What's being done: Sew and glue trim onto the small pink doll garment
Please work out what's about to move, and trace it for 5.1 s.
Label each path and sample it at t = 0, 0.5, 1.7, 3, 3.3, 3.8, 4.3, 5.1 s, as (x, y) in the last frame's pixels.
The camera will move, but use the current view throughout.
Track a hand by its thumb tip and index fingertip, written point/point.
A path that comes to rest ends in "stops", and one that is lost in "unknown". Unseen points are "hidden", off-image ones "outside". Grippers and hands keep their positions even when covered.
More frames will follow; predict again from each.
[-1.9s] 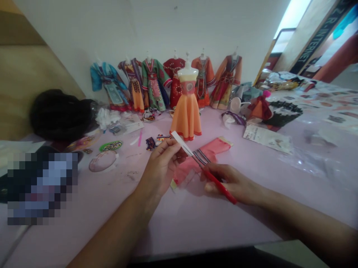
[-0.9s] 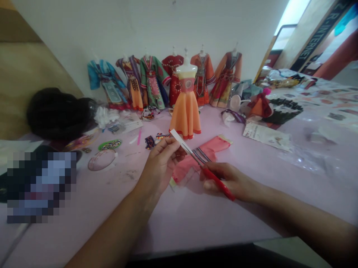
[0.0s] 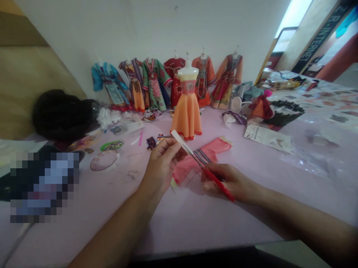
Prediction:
white tape strip: (181, 142) (181, 142) (182, 143) (183, 144) (183, 144) (184, 145) (187, 147) (189, 152)
left hand: (183, 143)/(179, 147) (183, 144)/(179, 147) (186, 146)/(180, 149) (185, 148)/(182, 151) (186, 149)/(182, 151) (186, 150)/(181, 151) (189, 149)/(186, 154) (192, 152)/(191, 159)

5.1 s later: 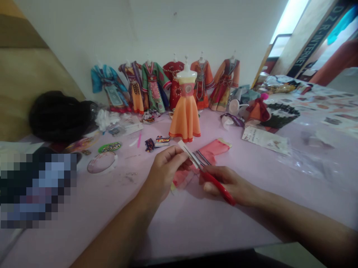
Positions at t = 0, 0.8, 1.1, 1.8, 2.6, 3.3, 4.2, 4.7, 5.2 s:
white tape strip: (187, 153) (187, 153) (188, 154) (189, 154) (188, 157) (184, 154) (189, 158) (191, 161) (192, 161)
left hand: (191, 154)/(190, 160) (191, 154)/(189, 161) (190, 155)/(188, 160) (187, 149)/(186, 158) (189, 156)/(186, 159) (184, 153)/(178, 157) (189, 156)/(184, 164) (192, 158)/(187, 165) (191, 157)/(189, 166)
right hand: (201, 189)/(209, 189) (200, 187)/(211, 189) (200, 187)/(212, 190) (200, 188)/(212, 189) (200, 195)/(208, 188) (204, 199)/(206, 190) (201, 197)/(207, 189) (201, 195)/(207, 190) (201, 191)/(209, 189)

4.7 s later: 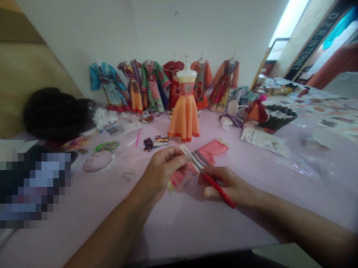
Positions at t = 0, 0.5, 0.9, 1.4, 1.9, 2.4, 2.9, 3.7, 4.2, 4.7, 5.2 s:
white tape strip: (190, 160) (191, 160) (190, 159) (190, 160) (190, 159) (190, 159) (190, 159) (190, 160) (190, 160) (190, 170) (192, 170)
right hand: (200, 195)/(205, 190) (199, 191)/(207, 189) (199, 190)/(210, 189) (198, 189)/(210, 190) (198, 189)/(212, 190) (198, 191)/(212, 190) (197, 191)/(213, 190) (195, 194)/(214, 190) (196, 193)/(211, 189) (199, 200)/(207, 194) (201, 199)/(210, 194)

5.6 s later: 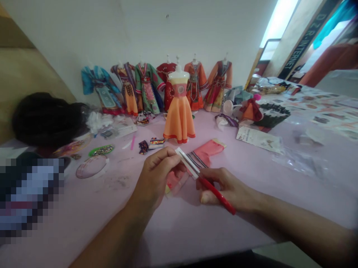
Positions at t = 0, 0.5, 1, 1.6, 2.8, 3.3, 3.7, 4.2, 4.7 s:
red-handled scissors: (208, 185) (208, 182) (209, 169) (221, 163) (224, 160) (226, 157) (225, 156) stops
white tape strip: (187, 165) (189, 167) (188, 168) (202, 184) (200, 194) (90, 175) (94, 169) (101, 168) (101, 166)
narrow white tape strip: (189, 160) (185, 150) (184, 146) hidden hidden hidden hidden hidden hidden
left hand: (182, 159)/(180, 166) (181, 160)/(182, 170) (180, 161)/(181, 171) (194, 176)/(193, 184) (198, 190)/(191, 191) (99, 167)/(79, 177) (101, 166)/(92, 168) (105, 165)/(98, 166) (106, 162)/(97, 164)
right hand: (195, 203)/(203, 194) (198, 199)/(208, 192) (199, 179)/(206, 184) (203, 181)/(203, 164) (212, 162)/(217, 159) stops

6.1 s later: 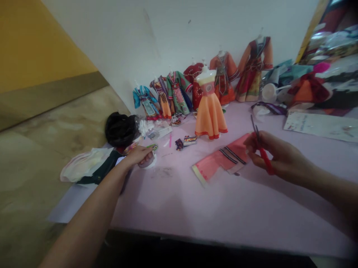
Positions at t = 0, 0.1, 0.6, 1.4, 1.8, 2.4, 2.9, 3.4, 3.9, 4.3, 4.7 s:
red-handled scissors: (262, 149) (265, 147) (260, 138) (264, 136) (266, 133) (271, 134) (274, 136) (277, 137) (274, 139) stops
narrow white tape strip: hidden hidden hidden (241, 155) (218, 160) (213, 169) (210, 169) (211, 170) (211, 171) (212, 172) (215, 172)
left hand: (155, 148)/(150, 157) (152, 147)/(147, 154) (213, 157)/(209, 159) (244, 156)/(235, 156) (222, 160)/(213, 161) (217, 167)/(210, 169) (213, 169)/(208, 171) (213, 169)/(208, 171) (213, 169)/(208, 171) (216, 168)/(208, 172) (221, 167)/(212, 172)
right hand: (246, 154)/(250, 149) (245, 152)/(248, 147) (252, 157)/(248, 145) (250, 152)/(248, 147) (266, 138)/(267, 133) (272, 138)/(276, 132) (274, 139)/(278, 136) (278, 136)/(282, 139) (276, 131)/(279, 126) (245, 151)/(237, 149) (229, 173)/(226, 164)

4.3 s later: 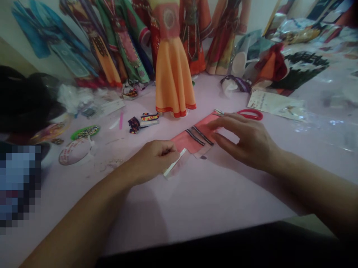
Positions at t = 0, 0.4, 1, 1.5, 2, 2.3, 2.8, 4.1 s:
narrow white tape strip: (175, 162) (179, 162) (184, 167) (188, 156) (190, 160) (189, 159) (190, 158) (174, 159)
left hand: (181, 156)/(171, 163) (186, 156)/(175, 163) (190, 155)/(180, 168) (184, 149)/(182, 152) (187, 162)/(182, 166) (181, 163)/(178, 165) (187, 159)/(182, 160) (179, 156)/(173, 161)
right hand: (215, 134)/(206, 132) (196, 164)/(192, 152) (194, 161)/(201, 162) (200, 153)/(208, 154) (196, 158)/(201, 158) (196, 158)/(199, 159) (197, 156)/(201, 158) (202, 153)/(195, 155)

